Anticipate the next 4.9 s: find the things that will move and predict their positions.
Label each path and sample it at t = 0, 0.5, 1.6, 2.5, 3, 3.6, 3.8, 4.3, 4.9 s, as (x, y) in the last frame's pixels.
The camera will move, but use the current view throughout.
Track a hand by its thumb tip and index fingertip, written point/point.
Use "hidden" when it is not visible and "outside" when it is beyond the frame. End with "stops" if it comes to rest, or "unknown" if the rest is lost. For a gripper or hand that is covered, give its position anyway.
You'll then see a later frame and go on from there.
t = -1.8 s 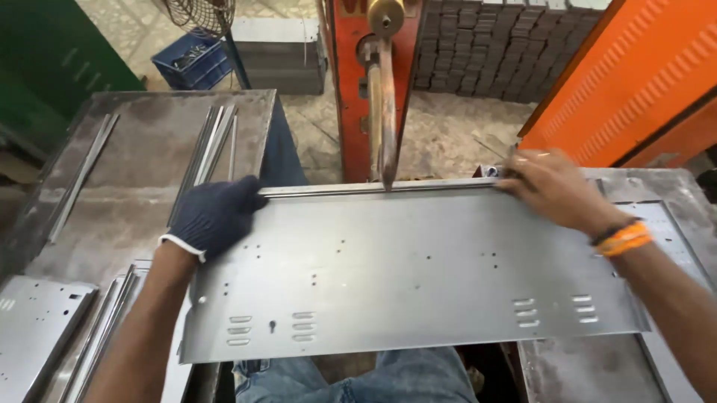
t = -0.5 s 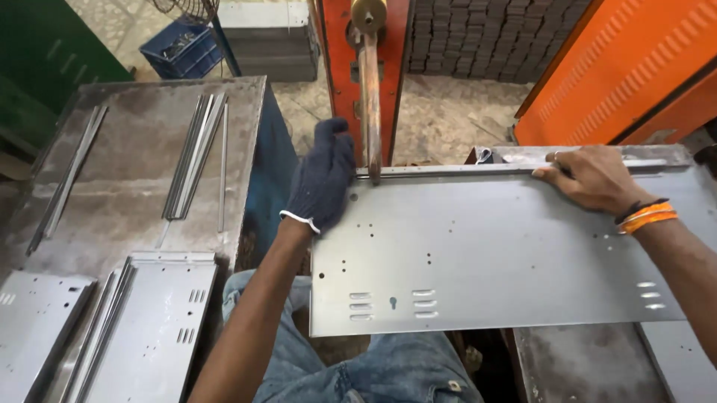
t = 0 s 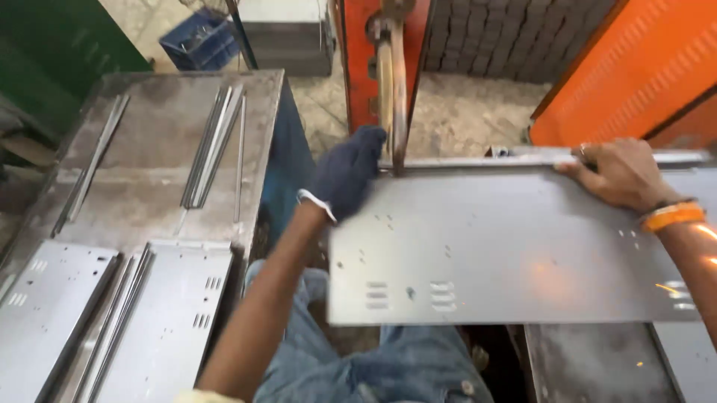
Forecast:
grey sheet metal panel with vents: (527, 243) (374, 242) (309, 262) (242, 278) (343, 349) (350, 358) (357, 363) (171, 386) (145, 343)
long flat metal guide bar: (532, 161) (377, 161) (304, 179) (254, 200) (329, 275) (357, 288) (397, 283) (452, 252) (358, 281)
left hand: (369, 146)/(374, 136) (236, 173)/(235, 166) (359, 179)/(343, 182) (301, 206)/(285, 209) (376, 272)/(364, 270) (379, 303)/(370, 288) (374, 305)/(371, 287) (148, 316)/(154, 305) (350, 279)/(355, 272)
right hand: (554, 170)/(582, 172) (486, 164)/(493, 166) (425, 172)/(433, 165) (425, 188)/(425, 187) (416, 290)/(408, 249) (424, 280)/(423, 270) (457, 280)/(448, 259) (525, 295)/(534, 292) (424, 325)/(437, 319)

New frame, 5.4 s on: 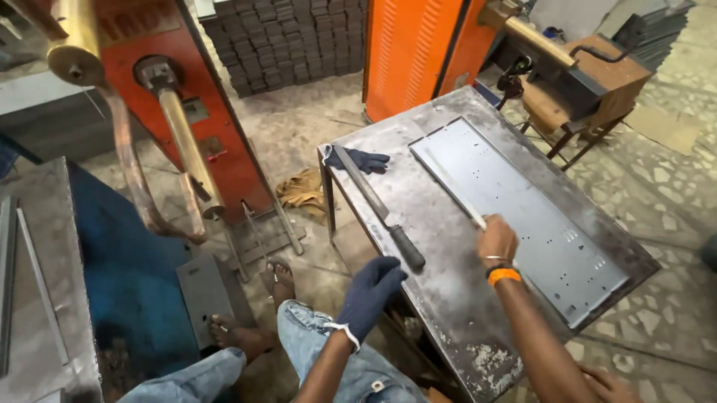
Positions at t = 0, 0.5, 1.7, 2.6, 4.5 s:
grey sheet metal panel with vents: (513, 213) (487, 170) (138, 256) (176, 252) (198, 258)
long flat metal guide bar: (487, 227) (515, 182) (432, 129) (170, 170) (154, 184)
left hand: (396, 271)/(398, 264) (362, 264)/(368, 260) (189, 297)/(184, 272) (173, 374)/(156, 365) unknown
right hand: (471, 226)/(477, 226) (486, 179)/(492, 172) (442, 141)/(443, 144) (180, 173)/(200, 164) (166, 168)/(166, 163)

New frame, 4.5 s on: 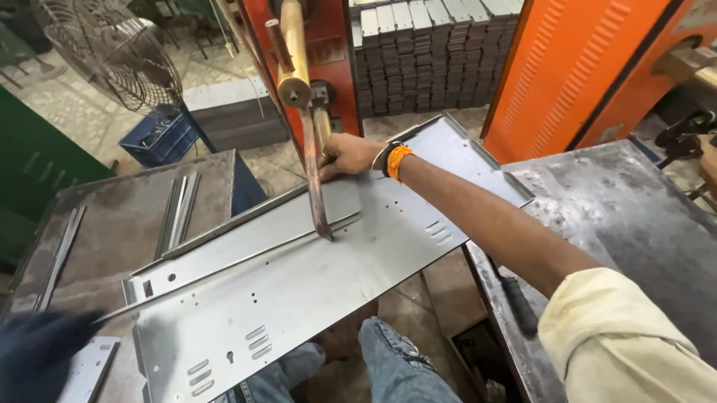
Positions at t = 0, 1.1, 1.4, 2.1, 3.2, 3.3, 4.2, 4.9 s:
grey sheet metal panel with vents: (330, 260) (336, 248) (334, 250) (324, 265) (365, 303) (357, 296) (433, 285) (482, 277)
long flat metal guide bar: (308, 188) (322, 183) (321, 184) (309, 184) (350, 220) (347, 212) (416, 205) (462, 200)
thin narrow metal channel strip: hidden (314, 191) (315, 190) (309, 192) (351, 225) (347, 217) (417, 211) (463, 206)
right hand: (321, 177)/(320, 172) (341, 182)/(346, 174) (338, 183)/(347, 176) (421, 163)/(423, 157) (462, 194)/(477, 192) (463, 194)/(475, 190) (441, 213)/(454, 209) (481, 202)/(499, 199)

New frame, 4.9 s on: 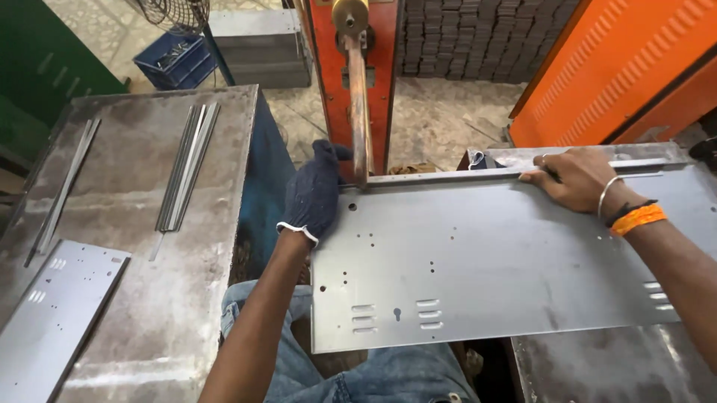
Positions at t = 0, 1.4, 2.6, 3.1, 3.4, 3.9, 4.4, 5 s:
grey sheet metal panel with vents: (515, 255) (324, 257) (217, 290) (205, 294) (226, 287) (340, 367) (365, 367) (333, 362)
long flat metal guide bar: (510, 172) (327, 178) (217, 203) (206, 212) (222, 206) (329, 302) (366, 300) (456, 274)
thin narrow metal channel strip: (510, 179) (327, 183) (217, 210) (206, 218) (222, 213) hidden hidden hidden
left hand: (329, 158)/(340, 155) (221, 193)/(205, 171) (290, 201)/(257, 213) (272, 208)/(242, 217) (283, 209)/(247, 219) (387, 292)/(350, 296) (377, 323)/(358, 308) (330, 298)/(317, 296)
right hand: (524, 179)/(543, 178) (408, 177)/(422, 173) (389, 184)/(390, 177) (401, 190)/(399, 189) (404, 186)/(391, 180) (425, 297)/(420, 266) (442, 305)/(439, 280) (523, 281)/(533, 276)

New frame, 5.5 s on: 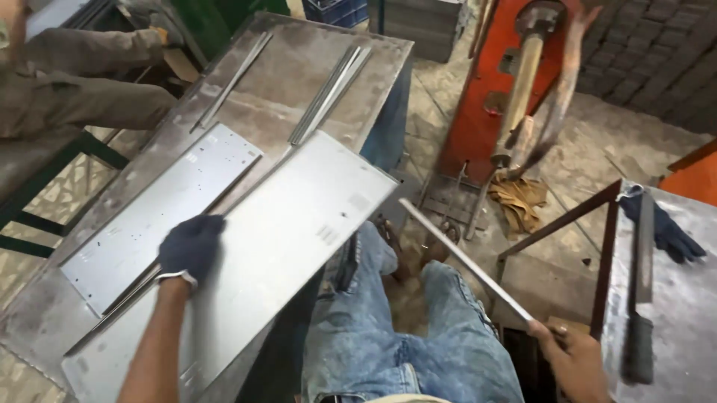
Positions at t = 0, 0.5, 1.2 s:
grey sheet metal panel with vents: (241, 280) (226, 286) (226, 286)
long flat metal guide bar: (487, 280) (431, 277) (355, 196)
left hand: (222, 223)/(222, 223) (341, 225)/(352, 224) (357, 186)/(367, 186)
right hand: (539, 327)/(543, 333) (446, 293)/(450, 293) (457, 267)/(458, 268)

